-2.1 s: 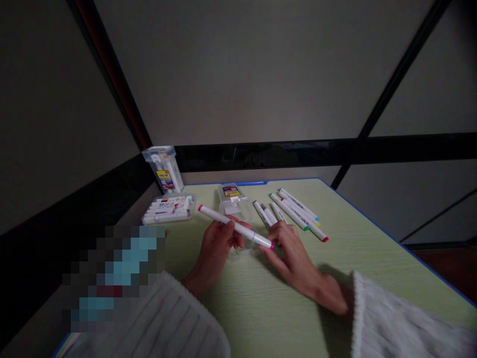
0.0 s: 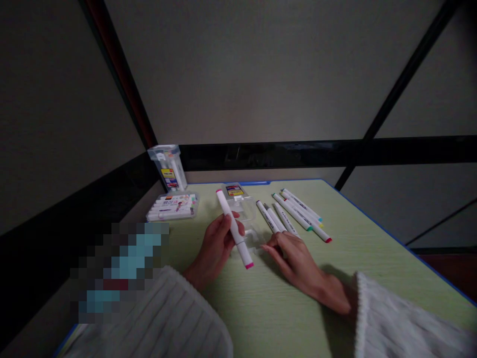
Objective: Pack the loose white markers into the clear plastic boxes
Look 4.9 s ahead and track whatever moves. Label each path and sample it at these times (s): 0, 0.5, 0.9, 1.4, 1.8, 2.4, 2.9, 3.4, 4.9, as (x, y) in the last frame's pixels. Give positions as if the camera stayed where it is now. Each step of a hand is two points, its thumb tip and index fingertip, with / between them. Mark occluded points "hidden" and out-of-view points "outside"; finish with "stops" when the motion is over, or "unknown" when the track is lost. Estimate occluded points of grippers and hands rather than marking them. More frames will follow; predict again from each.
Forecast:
white marker with pink ends: (234, 228) (238, 240) (248, 253) (250, 259) (251, 261) (255, 271) (260, 275) (261, 275) (276, 232)
left hand: (235, 214)/(237, 218) (242, 221)/(252, 235) (253, 233)/(263, 254) (258, 236)/(267, 264) (260, 239)/(264, 263) (269, 256)/(273, 270) (276, 267)/(286, 273) (277, 268)/(277, 277) (259, 240)/(256, 240)
right hand: (265, 247)/(270, 258) (268, 242)/(277, 260) (267, 235)/(268, 248) (266, 237)/(264, 247) (267, 237)/(261, 242) (278, 227)/(263, 246) (281, 231)/(268, 253) (283, 231)/(268, 254) (298, 215)/(290, 223)

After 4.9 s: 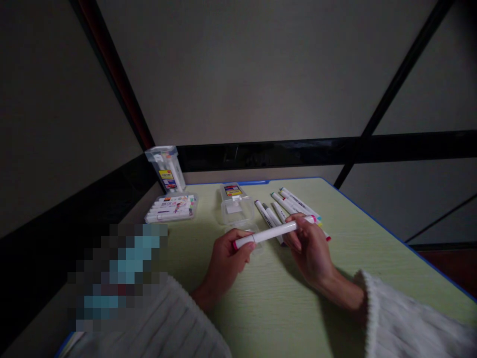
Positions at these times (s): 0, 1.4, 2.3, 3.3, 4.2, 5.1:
white marker with pink ends: (274, 232) (267, 226) (252, 227) (235, 223) (231, 218) (229, 212)
left hand: (257, 241)/(254, 241) (253, 248)/(257, 222) (256, 250)/(251, 219) (248, 244)/(240, 219) (240, 231)/(229, 215) (237, 238)/(228, 217)
right hand: (296, 215)/(288, 223) (284, 232)/(277, 225) (265, 243)/(259, 228) (258, 252)/(250, 230) (258, 253)/(250, 232) (259, 253)/(250, 235)

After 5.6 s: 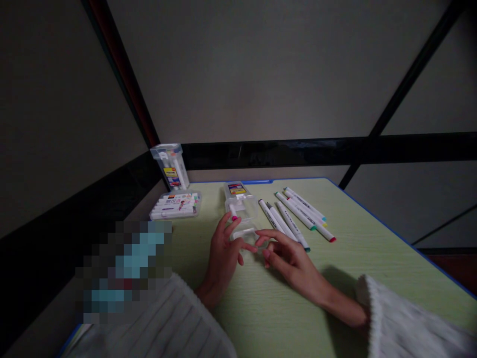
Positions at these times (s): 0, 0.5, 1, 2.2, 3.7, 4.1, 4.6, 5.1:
white marker with purple ends: (271, 219) (271, 219) (271, 219) (271, 219) (271, 219) (277, 219) (278, 215) (278, 201)
left hand: (245, 238)/(232, 211) (244, 238)/(233, 213) (242, 228)/(237, 225) (237, 221)/(238, 237) (240, 249)/(241, 215) (245, 252)/(243, 218) (249, 249)/(236, 215) (247, 246)/(232, 211)
right hand: (263, 252)/(255, 236) (263, 251)/(254, 239) (261, 253)/(282, 270) (290, 218)/(297, 232) (279, 231)/(285, 231) (278, 231)/(286, 235) (280, 229)/(286, 234) (282, 221)/(286, 229)

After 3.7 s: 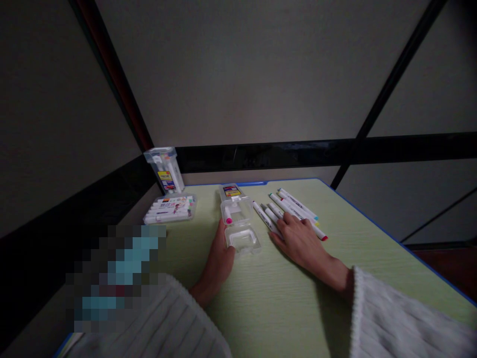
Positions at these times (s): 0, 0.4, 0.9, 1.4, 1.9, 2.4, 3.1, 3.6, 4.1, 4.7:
white marker with purple ends: (265, 220) (267, 220) (268, 216) (268, 203) (265, 198) (253, 207) (248, 226) (259, 232) stops
left hand: (234, 251)/(235, 217) (239, 254)/(237, 220) (243, 251)/(231, 218) (241, 247)/(226, 213) (235, 241)/(225, 210) (236, 237)/(223, 210) (234, 232)/(221, 220) (245, 240)/(242, 240) (251, 247)/(254, 245) (254, 254)/(259, 253)
right hand: (272, 232)/(278, 231) (272, 232)/(280, 235) (274, 230)/(279, 235) (275, 222)/(279, 230) (275, 221)/(278, 229) (273, 226)/(275, 231) (274, 228)/(277, 232) (281, 224)/(285, 219) (283, 215)/(275, 223) (280, 213)/(267, 229)

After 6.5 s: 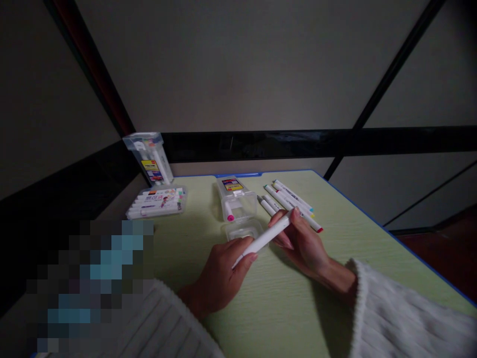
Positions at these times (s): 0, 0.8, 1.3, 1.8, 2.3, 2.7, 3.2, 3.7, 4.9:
white marker with purple ends: (262, 241) (261, 231) (264, 239) (265, 240) (258, 231) (257, 230) (264, 225) (266, 222) (263, 211)
left hand: (253, 252)/(256, 257) (246, 245)/(253, 237) (256, 254)/(257, 247) (258, 255)/(260, 250) (245, 242)/(248, 231) (236, 235)/(245, 230) (236, 232)/(235, 220) (230, 228)/(224, 216) (229, 228)/(229, 220)
right hand: (292, 206)/(273, 228) (294, 204)/(269, 225) (294, 206)/(268, 230) (298, 206)/(270, 230) (288, 209)/(268, 221) (286, 213)/(266, 223) (301, 212)/(283, 222) (311, 210)/(287, 218) (293, 212)/(274, 210)

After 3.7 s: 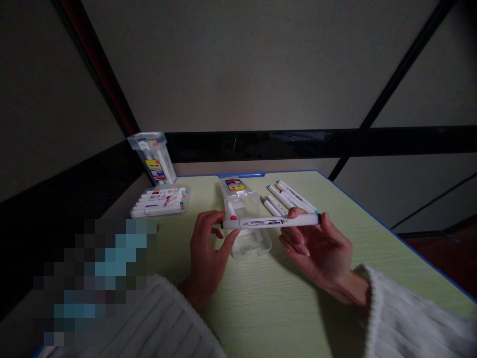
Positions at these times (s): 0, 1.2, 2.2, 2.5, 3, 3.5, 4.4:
white marker with purple ends: (271, 223) (268, 212) (257, 218) (252, 218) (248, 217) (243, 215) (238, 209)
left hand: (233, 228)/(227, 216) (232, 229)/(232, 220) (252, 262)/(266, 243) (255, 269)/(277, 242) (252, 257)/(271, 237) (245, 247)/(261, 232) (242, 243)/(252, 221)
right hand: (318, 212)/(293, 220) (299, 213)/(279, 211) (268, 230)/(261, 216) (265, 238)/(264, 233) (260, 237)/(260, 235) (256, 241)/(246, 227) (249, 247)/(241, 219)

